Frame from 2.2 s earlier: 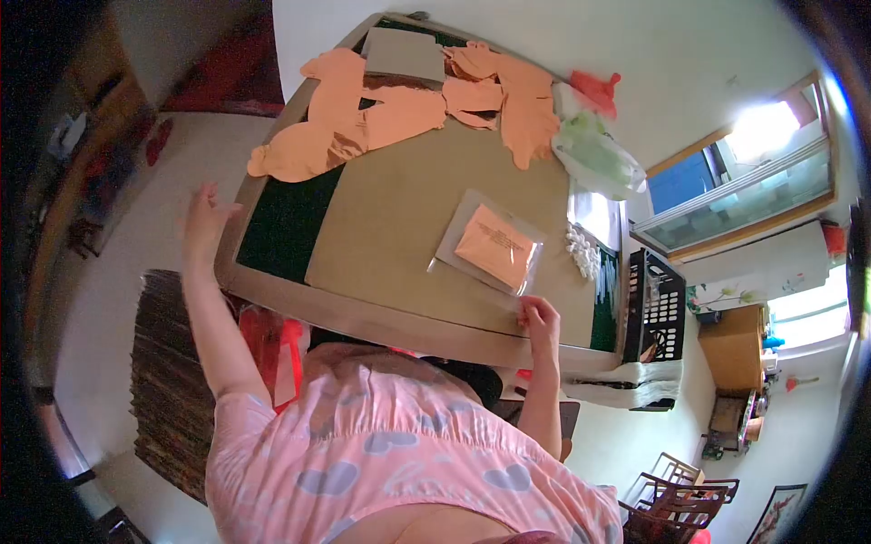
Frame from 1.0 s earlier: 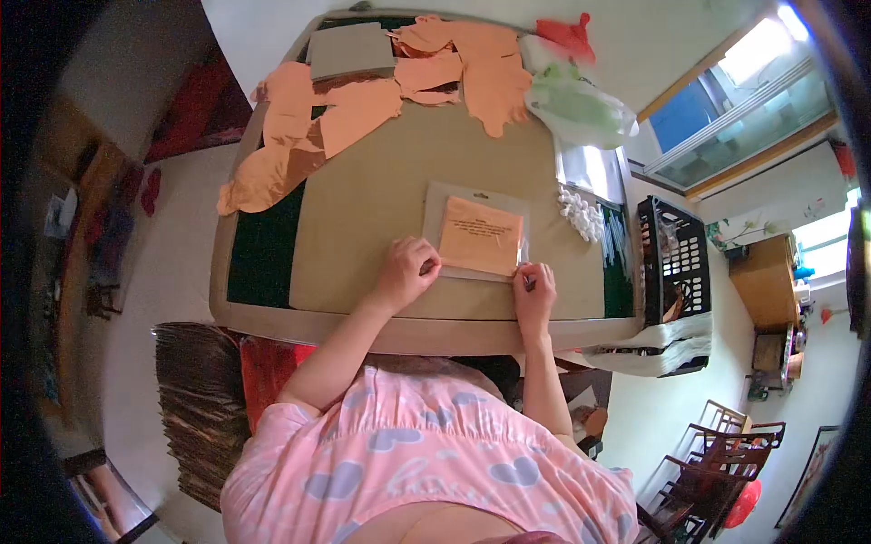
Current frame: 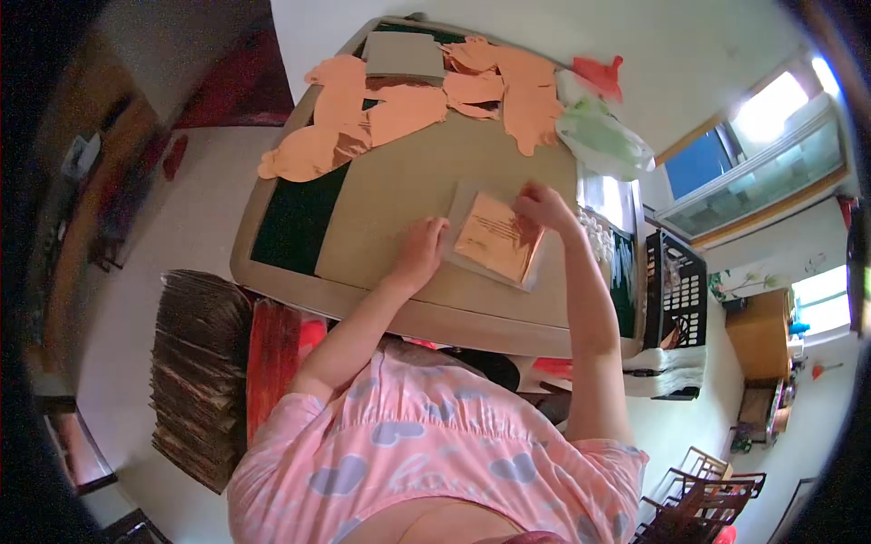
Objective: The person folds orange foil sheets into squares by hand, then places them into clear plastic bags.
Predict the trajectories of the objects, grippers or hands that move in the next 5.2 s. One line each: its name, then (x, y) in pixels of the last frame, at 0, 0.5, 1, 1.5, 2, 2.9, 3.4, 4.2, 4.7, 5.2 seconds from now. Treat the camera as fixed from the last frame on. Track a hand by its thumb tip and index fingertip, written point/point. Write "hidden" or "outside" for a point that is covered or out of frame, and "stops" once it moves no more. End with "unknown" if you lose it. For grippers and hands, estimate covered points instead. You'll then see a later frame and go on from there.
clear plastic bag with folded orange foil: (497, 235) (489, 234) (440, 175) (329, 256) (186, 282) hidden hidden hidden hidden hidden
orange foil letter balloon with triangular hole: hidden hidden hidden hidden hidden hidden hidden (423, 196) (463, 179) (460, 173)
left hand: (441, 235)/(442, 225) (429, 233)/(420, 204) (401, 212)/(406, 210) (270, 301)/(287, 296) (198, 349)/(194, 345) (200, 334)/(192, 328) (408, 168)/(408, 156) (432, 305)/(440, 283) (438, 230)/(440, 205) (440, 229)/(440, 206)
right hand: (517, 201)/(519, 201) (530, 224)/(528, 219) (559, 163)/(582, 146) (426, 206)/(420, 201) (247, 259)/(242, 241) (239, 332)/(223, 313) (482, 211)/(479, 202) (466, 190)/(464, 172) (523, 156)/(528, 151) (543, 94)/(544, 99)

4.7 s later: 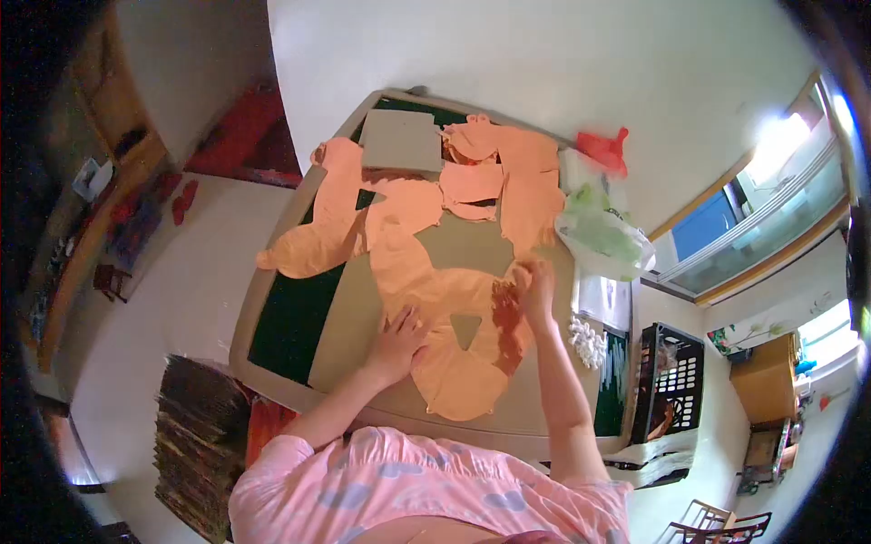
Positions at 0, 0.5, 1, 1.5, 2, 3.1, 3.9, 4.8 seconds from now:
orange foil letter balloon with triangular hole: (449, 306) (449, 305) (435, 302) (417, 298) (419, 296) (411, 290) stops
large orange foil letter balloon: (529, 188) (533, 175) (513, 264) (490, 303) (493, 310) stops
orange foil balloon sheet: hidden hidden hidden (476, 147) (476, 147) (511, 134) (480, 218) (476, 272)
left hand: (425, 349)/(428, 324) (427, 348)/(428, 325) (425, 346)/(426, 323) (423, 344)/(424, 319) (422, 324)/(425, 297) (496, 148)/(493, 136) (533, 198)/(498, 174) (424, 253)/(415, 191)
right hand: (515, 271)/(521, 263) (542, 190)/(544, 194) (492, 331)/(498, 332) (453, 328)/(459, 304) (462, 319)/(470, 295) (525, 150)/(534, 141) (483, 217)/(487, 172) (541, 223)/(539, 212)

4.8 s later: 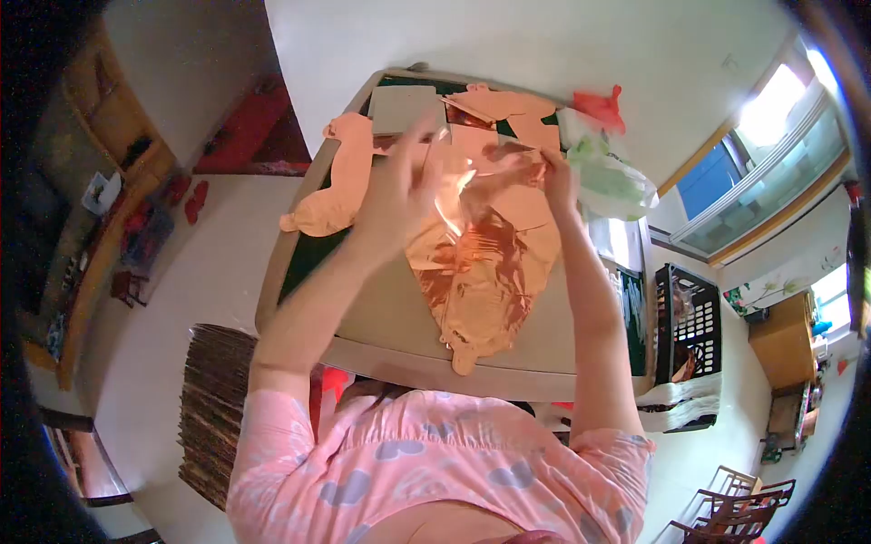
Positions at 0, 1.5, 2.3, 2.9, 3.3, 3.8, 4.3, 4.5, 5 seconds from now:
orange foil balloon sheet: (487, 197) (478, 236) (473, 233) (496, 229) (493, 294) (493, 294) (493, 294) (493, 294) hidden
orange foil balloon sheet: hidden (475, 136) (473, 140) (492, 91) (517, 55) (492, 208) (481, 249) (474, 254) (479, 271)
left hand: (440, 158)/(428, 112) (473, 319)/(480, 296) (472, 311)/(476, 294) (467, 301)/(472, 284) (454, 194)/(430, 152) (451, 208)/(448, 217) (446, 280)/(443, 279) (439, 281)/(433, 268) (394, 311)/(387, 284)
right hand: (544, 163)/(541, 154) (478, 132)/(480, 121) (472, 132)/(476, 124) (525, 73)/(524, 70) (569, 76)/(565, 68) (563, 155)/(560, 134) (524, 224)/(522, 217) (522, 232)/(519, 219) (535, 280)/(540, 261)

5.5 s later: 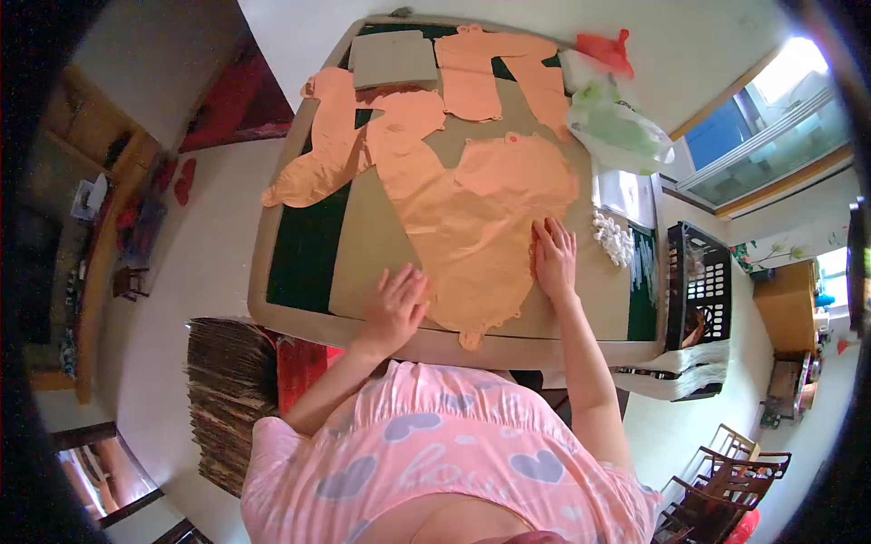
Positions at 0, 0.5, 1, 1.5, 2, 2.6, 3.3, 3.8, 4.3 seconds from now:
orange foil balloon sheet: (483, 231) (500, 230) (502, 231) (500, 231) (504, 232) (500, 231) (502, 231) (502, 229) (507, 226)
left hand: (424, 303)/(424, 278) (453, 292)/(457, 272) (441, 299)/(445, 280) (442, 302)/(447, 283) (444, 301)/(447, 281) (448, 303)/(449, 284) (440, 305)/(447, 290) (457, 275)/(459, 247) (474, 260)/(464, 227)
right hand: (541, 242)/(538, 223) (544, 246)/(549, 226) (535, 312)/(531, 291) (529, 313)/(521, 293) (541, 309)/(535, 285) (520, 258)/(521, 239) (547, 293)/(539, 274) (552, 262)/(546, 238) (532, 247)/(532, 233)

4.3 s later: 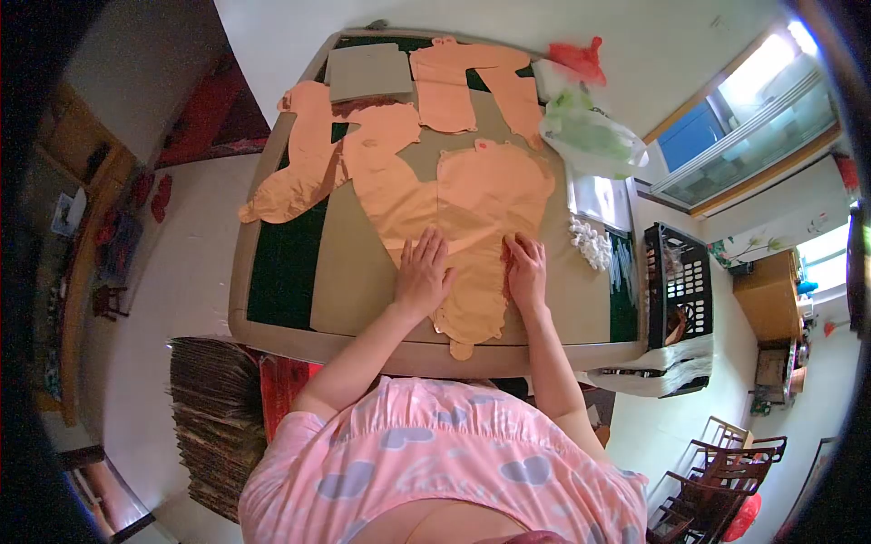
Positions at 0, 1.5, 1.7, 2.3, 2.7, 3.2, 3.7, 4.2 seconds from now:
left hand: (453, 271)/(442, 238) (452, 273)/(448, 245) (449, 270)/(447, 245) (414, 307)/(425, 295) (418, 312)/(431, 296) (445, 322)/(452, 310) stops
right hand: (510, 256)/(510, 241) (525, 245)/(531, 235) (533, 240)/(542, 237) (520, 327)/(514, 308) (515, 331)/(508, 312) (530, 240)/(541, 239) (532, 235)/(541, 235) (497, 255)/(496, 237)

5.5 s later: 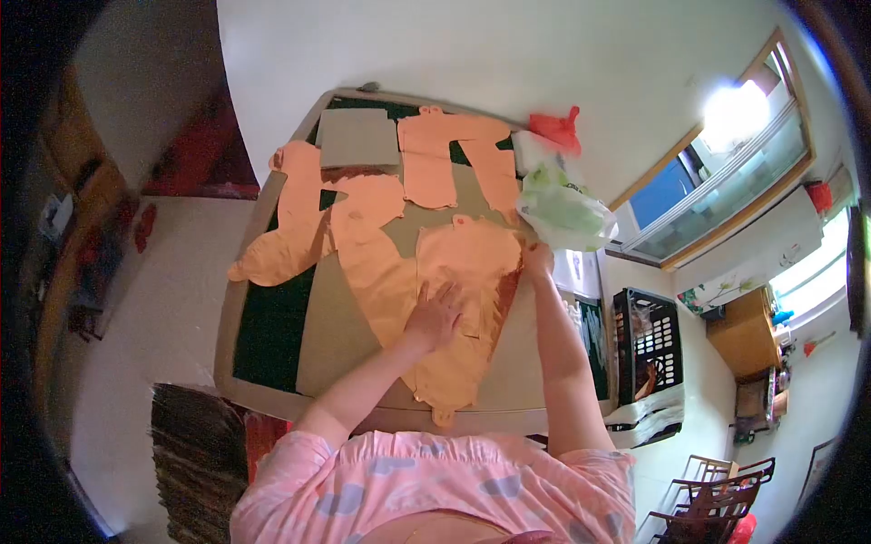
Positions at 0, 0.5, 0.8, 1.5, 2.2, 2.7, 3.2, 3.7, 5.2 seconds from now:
large orange foil letter balloon: hidden hidden hidden hidden (500, 262) (500, 262) (500, 262) (500, 262) (439, 260)
orange foil balloon sheet: (465, 302) (453, 302) (457, 302) (456, 305) (453, 305) (447, 307) (439, 306) (442, 303) (439, 322)
left hand: (458, 316)/(463, 297) (456, 319)/(460, 299) (460, 317)/(465, 295) (461, 316)/(466, 295) (461, 316)/(467, 295) (453, 293)/(458, 276) (386, 288)/(383, 266) (446, 280)/(448, 258) (456, 280)/(456, 259)
right hand: (520, 244)/(528, 249) (432, 248)/(436, 245) (503, 240)/(510, 241) (500, 264)/(504, 252) (479, 292)/(480, 267) (473, 302)/(473, 270) (467, 297)/(469, 267) (465, 297)/(466, 263) (472, 291)/(474, 271)

